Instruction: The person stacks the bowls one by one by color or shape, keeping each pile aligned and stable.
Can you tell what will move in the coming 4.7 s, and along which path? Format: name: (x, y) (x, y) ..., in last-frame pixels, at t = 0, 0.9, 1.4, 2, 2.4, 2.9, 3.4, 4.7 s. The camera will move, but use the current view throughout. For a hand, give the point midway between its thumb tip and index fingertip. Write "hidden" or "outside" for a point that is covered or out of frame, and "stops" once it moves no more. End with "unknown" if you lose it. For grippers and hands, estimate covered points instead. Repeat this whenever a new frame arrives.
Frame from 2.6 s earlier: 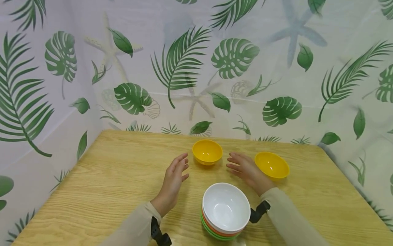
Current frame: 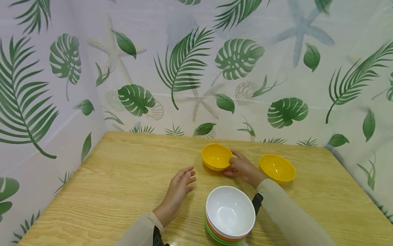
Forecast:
yellow plastic bowl: (217, 157) (220, 154) (217, 160) (213, 165) (212, 164) (213, 164) (215, 163) (225, 170)
left hand: (198, 165) (198, 161) (200, 161) (204, 160) (204, 159) (204, 161) (205, 156) (216, 162)
right hand: (233, 153) (235, 148) (231, 151) (228, 154) (229, 154) (231, 158) (231, 158) (241, 165)

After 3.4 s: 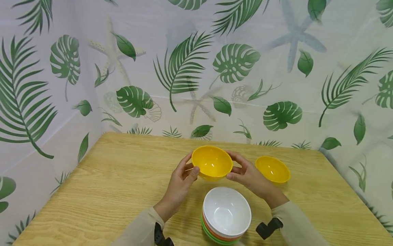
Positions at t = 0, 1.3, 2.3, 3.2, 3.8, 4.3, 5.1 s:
yellow plastic bowl: (212, 163) (222, 169) (231, 187) (231, 200) (230, 207) (228, 209) (228, 209)
left hand: (202, 157) (214, 163) (221, 175) (224, 187) (223, 192) (223, 195) (222, 195)
right hand: (228, 159) (237, 166) (246, 181) (245, 194) (243, 199) stops

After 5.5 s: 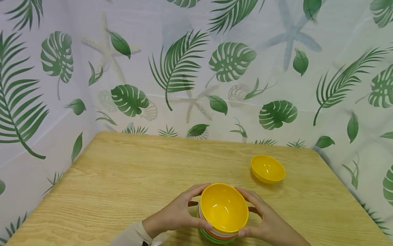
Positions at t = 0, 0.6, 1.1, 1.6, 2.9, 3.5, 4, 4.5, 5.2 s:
yellow plastic bowl: (268, 169) (268, 169) (268, 169) (268, 169) (258, 167) (241, 164) (225, 170) (219, 167) (224, 164)
left hand: (217, 194) (213, 167) (210, 150) (212, 152) (212, 156) (210, 155) (212, 155) (209, 154) (214, 156)
right hand: (238, 199) (246, 184) (274, 167) (290, 169) (272, 166) (256, 163) (242, 165) (238, 165) (239, 165)

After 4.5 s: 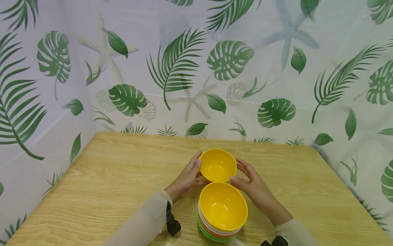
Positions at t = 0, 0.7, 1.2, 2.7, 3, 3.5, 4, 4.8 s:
yellow plastic bowl: (218, 166) (222, 163) (221, 160) (222, 173) (222, 184) (225, 195) (224, 203) (224, 204)
left hand: (208, 152) (213, 155) (211, 153) (213, 162) (216, 173) (218, 182) (218, 188) (216, 191)
right hand: (237, 164) (237, 164) (238, 160) (240, 170) (241, 179) (243, 189) (243, 194) (242, 196)

